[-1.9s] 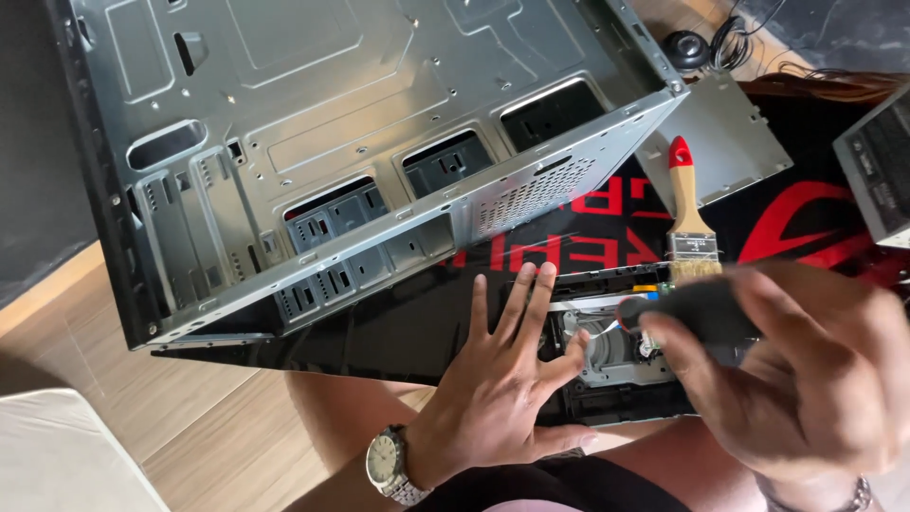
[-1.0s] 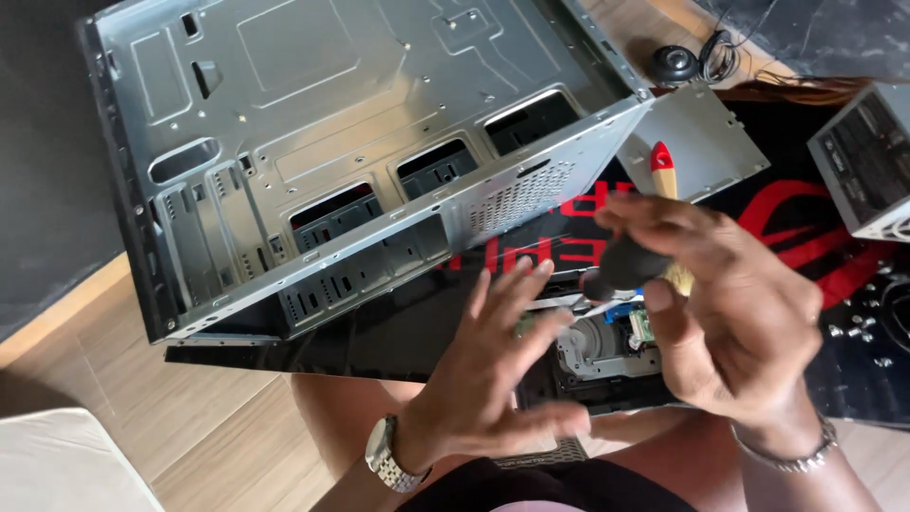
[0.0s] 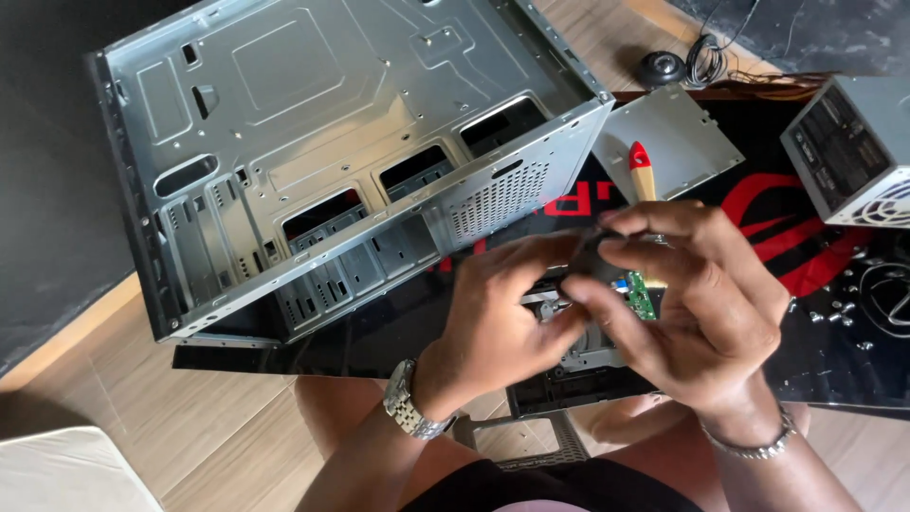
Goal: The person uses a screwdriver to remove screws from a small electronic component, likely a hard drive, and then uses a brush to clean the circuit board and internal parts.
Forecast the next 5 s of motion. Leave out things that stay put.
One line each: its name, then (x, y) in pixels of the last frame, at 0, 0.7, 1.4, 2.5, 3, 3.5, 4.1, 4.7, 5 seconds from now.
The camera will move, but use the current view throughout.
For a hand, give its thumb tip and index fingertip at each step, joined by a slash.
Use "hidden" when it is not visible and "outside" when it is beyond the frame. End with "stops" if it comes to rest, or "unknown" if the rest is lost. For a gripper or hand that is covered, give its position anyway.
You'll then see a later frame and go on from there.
black-handled screwdriver: (596, 259) (588, 259) (594, 257) (603, 256) (608, 242) (604, 253) (611, 259) (561, 253) (527, 271)
left hand: (590, 287)/(596, 243) (607, 300)/(603, 234) (594, 288)/(589, 261) (616, 280)/(609, 234) (605, 272)/(612, 232) (604, 276)/(594, 254) (617, 304)/(611, 272) (608, 300)/(579, 273) (602, 319)/(572, 285)
right hand: (572, 292)/(615, 251) (583, 281)/(610, 255) (594, 278)/(614, 251) (586, 276)/(634, 241) (604, 250)/(625, 196) (602, 277)/(608, 214) (598, 271)/(628, 245) (659, 278)/(670, 246) (591, 351)/(599, 296)

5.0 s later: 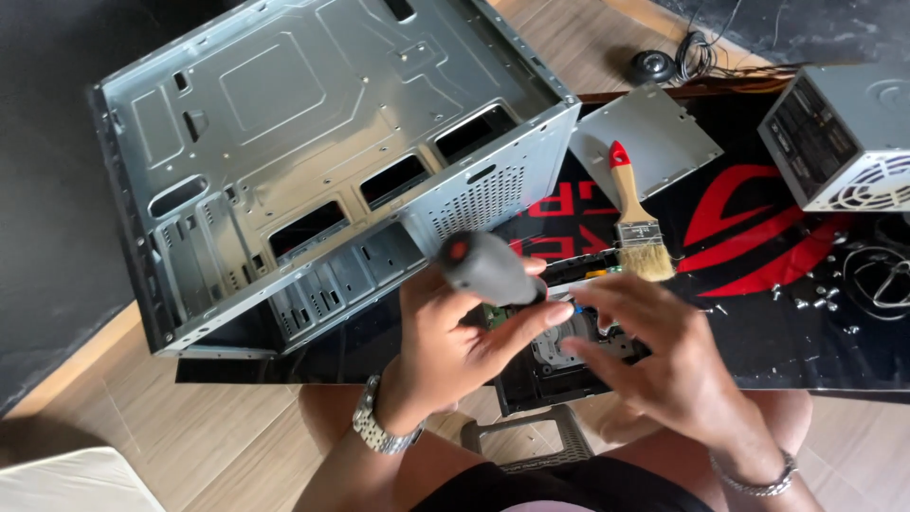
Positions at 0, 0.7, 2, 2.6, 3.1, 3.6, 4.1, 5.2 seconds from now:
black-handled screwdriver: (495, 272) (700, 317) (686, 319) (700, 274) stops
open black optical drive: (562, 356) (562, 356) (562, 356) (572, 367) (573, 374) (578, 372) (581, 357) (563, 365)
left hand: (565, 313)/(537, 282) (724, 276)/(703, 286) (705, 270)/(682, 273) (654, 289)/(658, 283) (631, 317)/(613, 306) (620, 318)/(611, 285) (591, 368)/(567, 288) (531, 433)/(493, 330)
right hand: (569, 347)/(573, 293) (738, 326)/(738, 309) (744, 328)/(744, 309) (599, 400)/(619, 377) (604, 405)/(625, 392) (618, 392)/(628, 374) (616, 401)/(631, 378) (644, 399)/(639, 349)

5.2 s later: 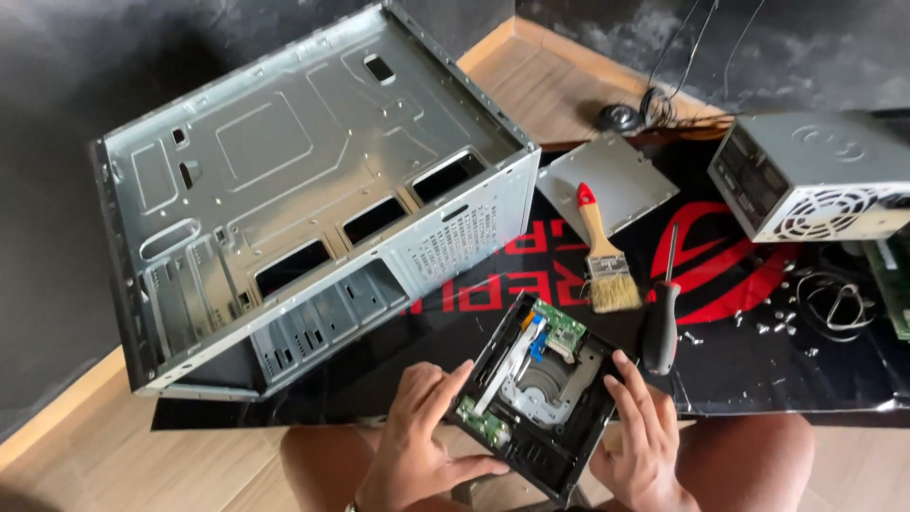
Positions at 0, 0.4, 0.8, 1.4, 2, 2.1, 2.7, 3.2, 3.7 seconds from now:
open black optical drive: (537, 395) (541, 408) (541, 412) (536, 426) (528, 422) (533, 421) (552, 415) stops
spindle motor on metal bracket: (557, 341) (557, 341) (557, 341) (557, 341) (548, 343) (545, 346) (534, 347) (535, 351) (556, 382)
left hand: (507, 465)/(468, 363) (478, 473)/(468, 403) (483, 417)/(469, 361) (550, 360)/(548, 316) (514, 343)/(523, 335) (516, 341)/(520, 330) (512, 340)/(518, 323) (514, 345)/(517, 326) (517, 400)/(513, 330)
right hand: (621, 431)/(611, 379) (631, 414)/(614, 377) (612, 418)/(611, 379) (608, 417)/(608, 380) (637, 420)/(608, 379) (637, 398)/(624, 376) (534, 423)/(524, 407) (548, 409)/(522, 397) (581, 383)/(565, 358)

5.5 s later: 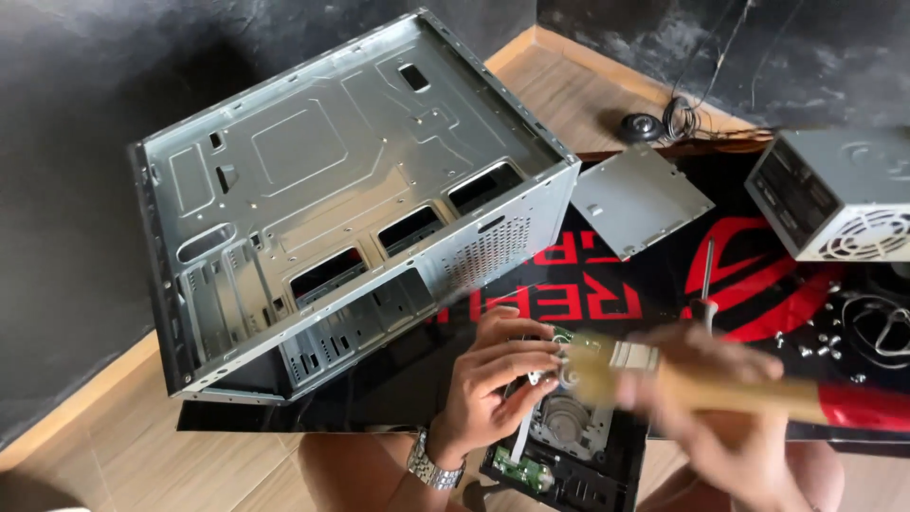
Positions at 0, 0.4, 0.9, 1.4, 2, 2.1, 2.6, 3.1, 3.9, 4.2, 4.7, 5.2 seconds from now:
wooden paintbrush with red tip: (718, 388) (722, 369) (676, 465) (787, 320) (725, 251) (723, 243) (683, 253) (734, 242) (731, 255) (732, 277) (706, 271) (710, 269)
spindle motor on metal bracket: (559, 364) (565, 344) (616, 315) (630, 301) (607, 270) (606, 278) (614, 273) (595, 276) (589, 289) (583, 279) hidden hidden
left hand: (556, 375)/(559, 363) (555, 357)/(562, 348) (600, 320)/(607, 313) (614, 304)/(626, 293) (601, 278)/(600, 273) (598, 281)/(597, 272) (593, 288)/(605, 272) (608, 291)/(601, 269) (611, 299)/(604, 278) (598, 291)/(578, 280) (577, 291)/(555, 289) (580, 282)/(547, 283)
right hand: (630, 380)/(659, 338) (627, 379)/(627, 355) (662, 473)/(663, 437) (718, 345)/(733, 284) (660, 286)/(651, 252) (654, 284)/(648, 244) (634, 297)/(613, 261) (669, 285)/(663, 250) (645, 294)/(632, 271) (660, 288)/(653, 265) (640, 286)/(629, 264) (643, 278)/(633, 260)

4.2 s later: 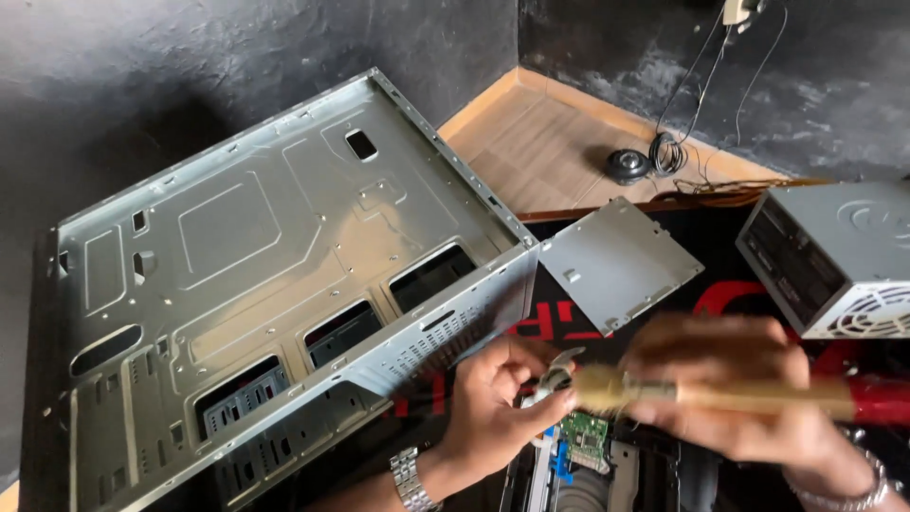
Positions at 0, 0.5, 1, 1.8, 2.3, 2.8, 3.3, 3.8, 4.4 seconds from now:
wooden paintbrush with red tip: (732, 395) (698, 384) (702, 383) (709, 365) (707, 377) (726, 357) (750, 380) (730, 363) (631, 442)
spindle motor on metal bracket: (556, 375) hidden hidden (561, 360) (562, 368) (573, 370) (579, 382) (549, 369) (516, 402)
left hand: (574, 393)/(550, 376) (554, 380)/(529, 378) (556, 372)/(517, 373) (555, 372)/(550, 347) (579, 389)/(556, 352) (572, 385)/(568, 359) (567, 378)/(570, 367) (538, 354)/(541, 343) (571, 403)/(571, 381)
right hand: (645, 401)/(635, 370) (619, 402)/(607, 367) (622, 393)/(610, 363) (617, 365)/(620, 331) (615, 387)/(615, 363) (633, 376)/(632, 335) (641, 381)/(651, 367) (648, 351)/(645, 338) (599, 422)/(608, 418)

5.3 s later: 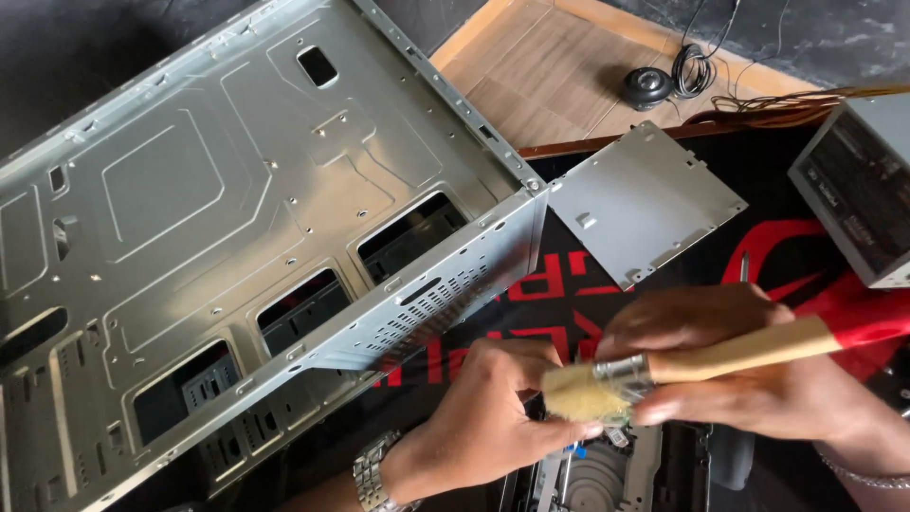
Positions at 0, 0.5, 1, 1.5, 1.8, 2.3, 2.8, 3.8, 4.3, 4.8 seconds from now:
wooden paintbrush with red tip: (718, 356) (729, 350) (739, 355) (760, 359) (745, 386) (746, 413) (704, 442) outside (660, 511) (667, 502)
small green circuit board: (604, 421) (567, 408) (562, 402) (570, 391) (571, 374) (578, 385) (566, 379) (577, 401) (580, 401) (588, 398)
left hand: (596, 424)/(570, 408) (600, 422)/(574, 412) (606, 421)/(582, 408) (602, 406)/(573, 403) (574, 394)/(564, 393) (576, 390)/(564, 373) (584, 397)/(573, 368) (565, 426)/(572, 381) (572, 426)/(576, 376) (583, 410)/(580, 374)
right hand: (656, 408)/(628, 365) (642, 392)/(638, 377) (641, 400)/(648, 385) (645, 387)/(655, 373) (637, 397)/(630, 367) (628, 452)/(620, 419) (605, 492)/(609, 470) (595, 511)/outside outside outside

